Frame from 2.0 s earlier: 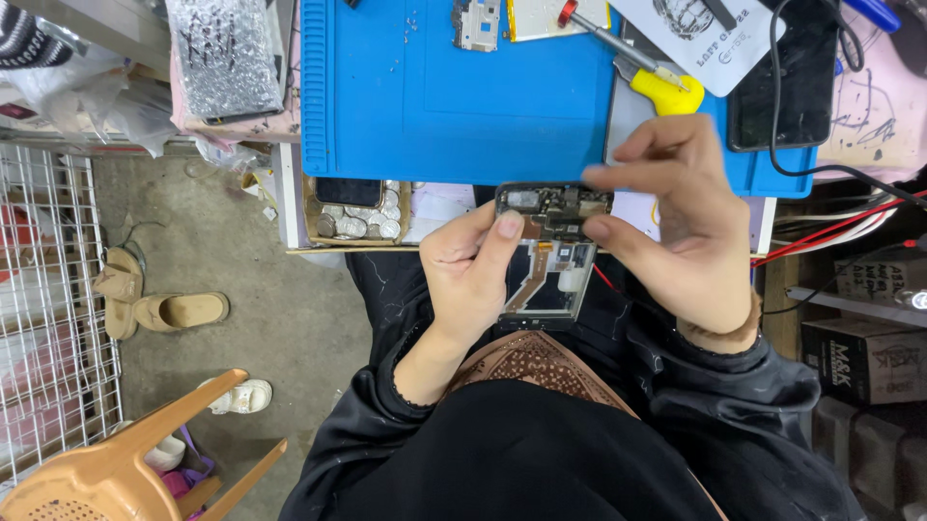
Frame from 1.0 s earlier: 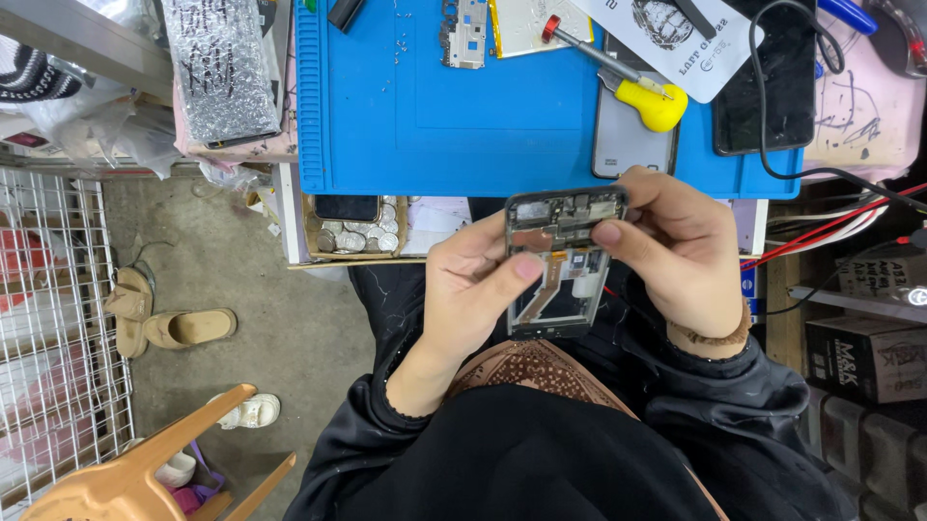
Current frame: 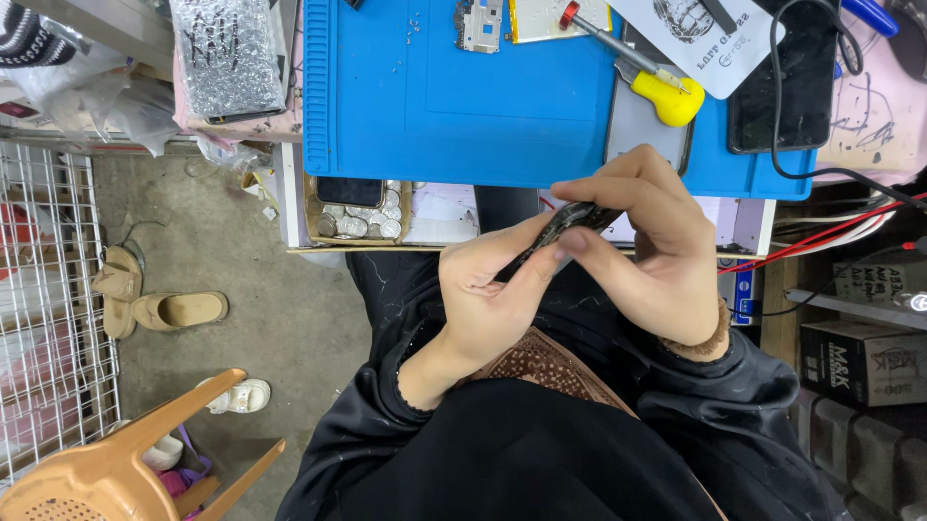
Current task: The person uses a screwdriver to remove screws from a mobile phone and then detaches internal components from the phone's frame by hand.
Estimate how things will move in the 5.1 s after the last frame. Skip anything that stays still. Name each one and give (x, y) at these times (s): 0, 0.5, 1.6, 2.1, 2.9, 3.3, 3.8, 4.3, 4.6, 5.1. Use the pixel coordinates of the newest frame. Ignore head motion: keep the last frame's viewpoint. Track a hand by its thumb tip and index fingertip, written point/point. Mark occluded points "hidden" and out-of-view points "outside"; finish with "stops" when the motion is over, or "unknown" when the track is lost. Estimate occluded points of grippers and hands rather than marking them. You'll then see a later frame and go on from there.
open phone frame with orange ribbon cable: (558, 239) (567, 230) (552, 212) (559, 216) (569, 243) (565, 245) (571, 254) stops
phone motherboard with copper patch: (582, 217) (596, 202) (572, 145) (638, 119) (612, 147) (608, 158) (591, 187) (588, 191) (586, 195) (583, 197)
left hand: (560, 246)/(559, 211) (573, 251)/(576, 197) (554, 194)/(555, 123) (542, 160)/(560, 124) (579, 218)/(579, 150) (580, 221)/(583, 155) (590, 233)/(590, 168) stops
right hand: (565, 241)/(568, 195) (574, 216)/(589, 177) (592, 150)/(564, 123) (623, 183)/(617, 82) (621, 193)/(648, 82) (623, 204)/(656, 90) (619, 239)/(606, 195) (615, 243)/(602, 203) (615, 243)/(598, 208) (620, 243)/(588, 212)

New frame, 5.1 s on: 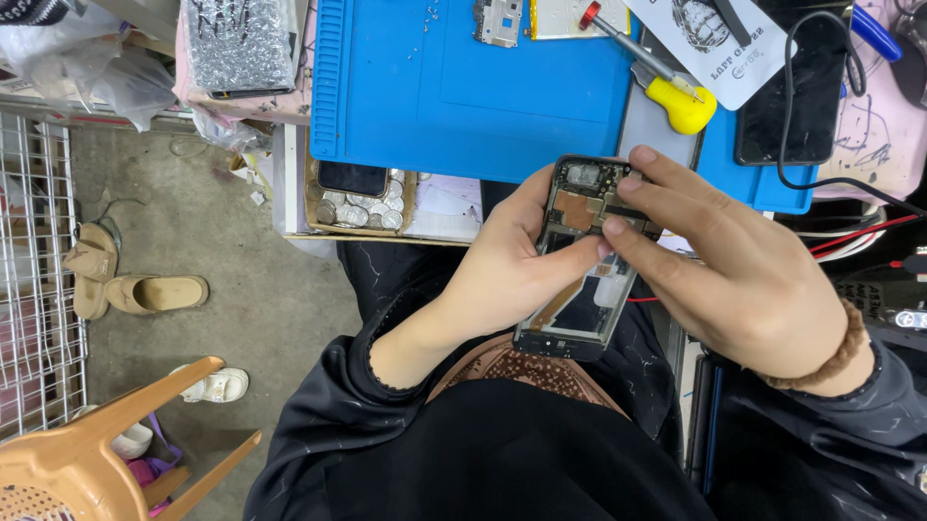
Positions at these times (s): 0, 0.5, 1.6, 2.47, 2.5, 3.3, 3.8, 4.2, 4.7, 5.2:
open phone frame with orange ribbon cable: (585, 262) (579, 263) (584, 248) (596, 235) (596, 236) (587, 224) (593, 201) (591, 216) (599, 223) (598, 224)
phone motherboard with copper patch: (604, 205) (597, 207) (600, 204) (614, 198) (613, 196) (604, 166) (612, 141) (604, 159) (615, 174) (617, 179)
left hand: (605, 246)/(608, 173) (592, 250)/(599, 164) (585, 224)/(599, 189) (582, 219)/(610, 184) (580, 215)/(609, 183) (568, 190)/(595, 163) (577, 154)/(601, 135) (568, 175)/(591, 144) (584, 196)/(608, 155) (587, 203)/(609, 171)
right hand: (637, 254)/(609, 221) (632, 254)/(603, 225) (636, 225)/(642, 194) (643, 204)/(646, 191) (642, 203)/(644, 188) (615, 195)/(621, 143) (618, 169)/(632, 113) (616, 196)/(628, 135) (625, 200)/(638, 148) (620, 201)/(636, 157)

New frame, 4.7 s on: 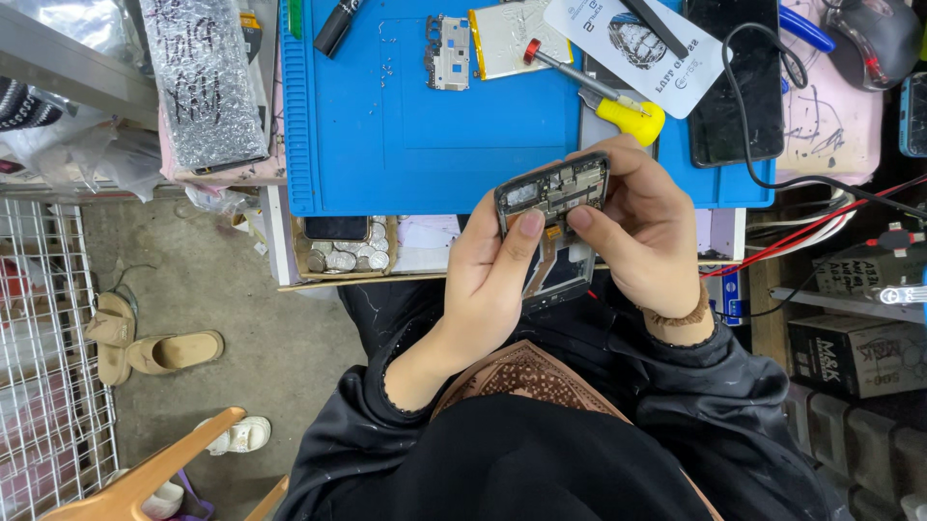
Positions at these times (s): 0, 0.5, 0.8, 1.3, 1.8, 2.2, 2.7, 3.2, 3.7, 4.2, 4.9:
open phone frame with orange ribbon cable: (553, 239) (553, 240) (553, 252) (556, 258) (551, 262) (552, 274) (551, 266) (559, 262) (567, 256) (556, 266) (553, 256)
phone motherboard with copper patch: (561, 192) (564, 197) (558, 200) (566, 217) (562, 224) (563, 251) (559, 225) (568, 217) (583, 232) (566, 220) (567, 212)
left hand: (532, 217)/(552, 175) (537, 223)/(555, 190) (526, 223)/(545, 184) (538, 240)/(560, 201) (561, 252)/(559, 205) (570, 274)/(558, 226) (534, 258)/(547, 199) (524, 246)/(556, 199) (549, 258)/(573, 206) (519, 236)/(554, 201) (522, 233)/(552, 204)
right hand: (576, 214)/(579, 165) (571, 216)/(578, 174) (573, 225)/(573, 182) (584, 236)/(586, 192) (581, 244)/(585, 203) (584, 272)/(590, 226) (581, 244)/(585, 200) (562, 252)/(580, 183) (571, 261)/(601, 198) (560, 266)/(582, 186) (550, 247)/(580, 187)

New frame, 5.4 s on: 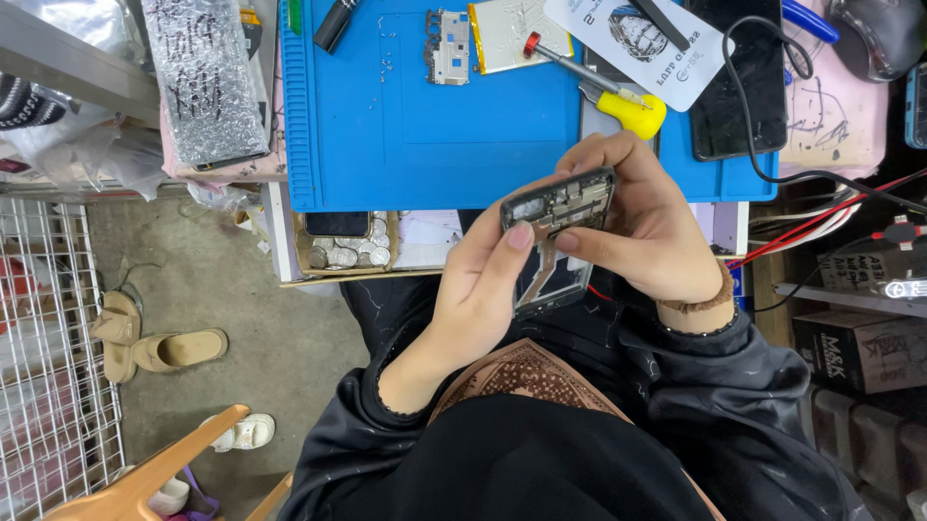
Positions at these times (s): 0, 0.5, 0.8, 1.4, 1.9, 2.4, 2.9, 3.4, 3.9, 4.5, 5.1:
open phone frame with orange ribbon cable: (553, 246) (575, 244) (591, 244) (605, 293) (614, 311) (589, 272) (585, 261) (580, 241) (540, 217) (522, 235) (528, 263)
phone motherboard with copper patch: (566, 205) (590, 225) (599, 242) hidden hidden hidden hidden (586, 239) (533, 172) (507, 206) (510, 248)
left hand: (523, 226)/(558, 183) (550, 260)/(575, 204) (563, 274)/(581, 219) (558, 326)/(593, 267) (572, 342)/(601, 284) (549, 307)/(580, 243) (546, 297)/(571, 238) (547, 267)/(570, 211) (482, 198)/(513, 144) (527, 234)/(498, 172) (504, 293)/(491, 215)
right hand: (562, 243)/(579, 175) (576, 250)/(609, 194) (583, 261)/(619, 208) (586, 302)/(639, 243) (584, 307)/(639, 253) (578, 291)/(621, 223) (572, 281)/(613, 216) (568, 256)/(607, 209) (551, 218)/(603, 184) (532, 297)/(540, 220) (532, 334)/(534, 252)

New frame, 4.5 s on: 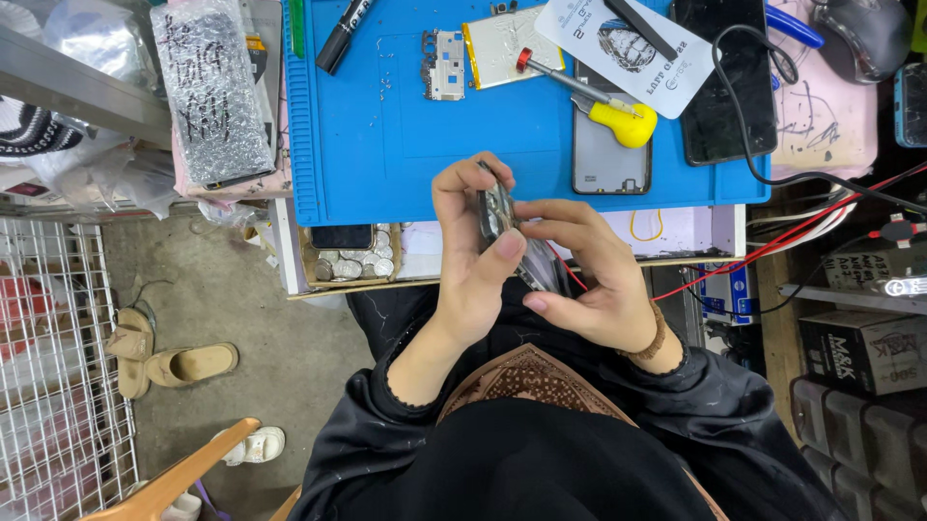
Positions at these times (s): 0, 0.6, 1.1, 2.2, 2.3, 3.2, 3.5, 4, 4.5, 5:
open phone frame with orange ribbon cable: (513, 242) (519, 269) (530, 287) (565, 241) (546, 208) (541, 171) (541, 173) (558, 175) (561, 224) (568, 238)
phone motherboard with copper patch: (497, 214) (500, 254) (511, 280) (511, 246) (489, 232) (524, 237) (524, 235) (527, 241) (548, 207) (572, 227)
left hand: (516, 240)/(487, 182) (495, 298)/(481, 223) (512, 340)/(492, 255) (513, 246)/(513, 179) (505, 234)/(491, 177) (534, 249)/(496, 182) (539, 252)/(490, 171) (540, 260)/(496, 183) (539, 243)/(508, 180) (547, 255)/(531, 197)
right hand: (525, 301)/(530, 226) (526, 338)/(524, 258) (530, 359)/(534, 288) (564, 293)/(565, 266) (569, 255)/(600, 215) (555, 210)/(560, 210) (557, 221)/(556, 212) (560, 239)/(559, 224) (568, 228)/(580, 203) (571, 246)/(589, 213)

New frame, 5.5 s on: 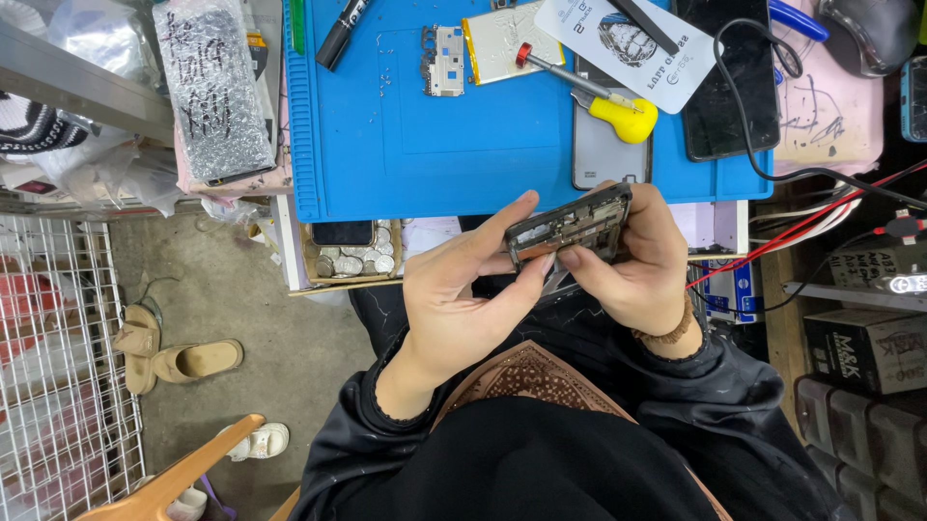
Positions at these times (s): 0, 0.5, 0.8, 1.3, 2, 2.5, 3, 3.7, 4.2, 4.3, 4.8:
open phone frame with orange ribbon cable: (571, 240) (577, 247) (571, 255) (575, 251) (570, 270) (583, 261) (589, 273) (586, 277) (588, 279) (587, 279) (569, 262)
phone motherboard with copper patch: (577, 230) (583, 235) (577, 239) (581, 239) (576, 237) (589, 257) (592, 276) (590, 273) (594, 273) (593, 273) (575, 229)
left hand: (544, 259)/(528, 195) (548, 272)/(542, 213) (548, 269)/(535, 203) (552, 274)/(542, 215) (546, 274)/(535, 204) (556, 282)/(551, 225) (563, 290)/(563, 243) (565, 291)/(552, 237) (566, 294)/(556, 234) (566, 291)/(556, 234) (559, 262)/(543, 187)
right hand: (568, 252)/(592, 204) (577, 255)/(592, 218) (577, 265)/(585, 213) (570, 257)/(581, 219) (570, 264)/(590, 228) (579, 277)/(600, 240) (585, 290)/(607, 255) (585, 290)/(611, 258) (583, 291)/(618, 258) (583, 292)/(617, 260) (580, 250)/(597, 219)

